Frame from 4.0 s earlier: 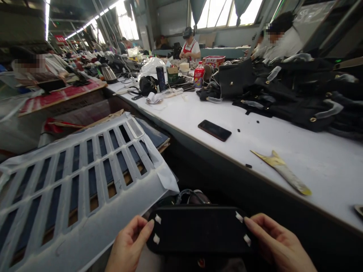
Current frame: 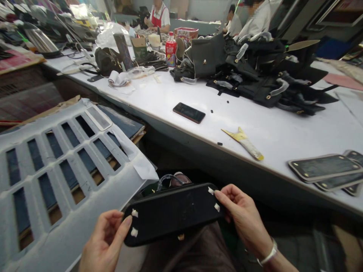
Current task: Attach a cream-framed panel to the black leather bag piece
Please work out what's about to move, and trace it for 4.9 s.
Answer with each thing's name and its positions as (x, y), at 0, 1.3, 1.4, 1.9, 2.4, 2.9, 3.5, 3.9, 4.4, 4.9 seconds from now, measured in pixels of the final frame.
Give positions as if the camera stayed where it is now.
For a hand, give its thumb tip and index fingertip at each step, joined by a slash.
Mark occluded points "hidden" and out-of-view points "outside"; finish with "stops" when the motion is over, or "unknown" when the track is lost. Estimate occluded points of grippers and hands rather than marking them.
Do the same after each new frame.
left hand: (130, 221)/(121, 216) (146, 227)/(144, 201) (157, 225)/(151, 197) (162, 221)/(169, 197) (181, 220)/(181, 192) (180, 220)/(180, 191) (180, 219)/(179, 191) (183, 224)/(178, 191) (183, 228)/(179, 190) (180, 232)/(177, 194)
right hand: (216, 189)/(222, 200) (193, 212)/(196, 184) (191, 210)/(193, 184) (202, 204)/(193, 199) (196, 204)/(189, 206) (194, 203)/(188, 202) (195, 196)/(190, 200) (196, 194)/(191, 201) (199, 229)/(190, 238) (194, 199)/(190, 202)

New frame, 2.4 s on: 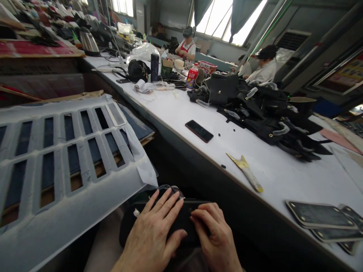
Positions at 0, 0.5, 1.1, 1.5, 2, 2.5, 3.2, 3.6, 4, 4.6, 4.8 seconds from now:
left hand: (180, 230)/(186, 201) (179, 230)/(185, 200) (179, 230)/(184, 199) (181, 236)/(183, 200) (180, 241)/(183, 199) (175, 245)/(180, 202) (175, 235)/(182, 207) (173, 236)/(181, 208) (170, 232)/(181, 210) (173, 238)/(181, 208) (174, 239)/(182, 209)
right hand: (198, 217)/(191, 217) (196, 215)/(192, 213) (198, 209)/(192, 212) (198, 208)/(192, 214) (199, 243)/(190, 249) (196, 212)/(192, 214) (198, 211)/(195, 212) (195, 212)/(191, 217) (187, 248)/(185, 255) (195, 211)/(193, 214) (194, 214)/(189, 218)

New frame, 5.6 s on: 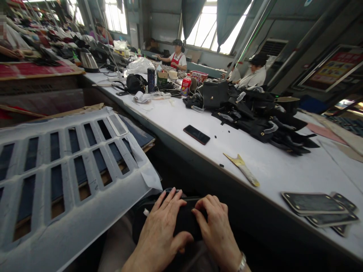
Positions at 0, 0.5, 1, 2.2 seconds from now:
right hand: (198, 210)/(195, 215) (202, 209)/(197, 212) (198, 206)/(196, 210) (198, 240)/(197, 249)

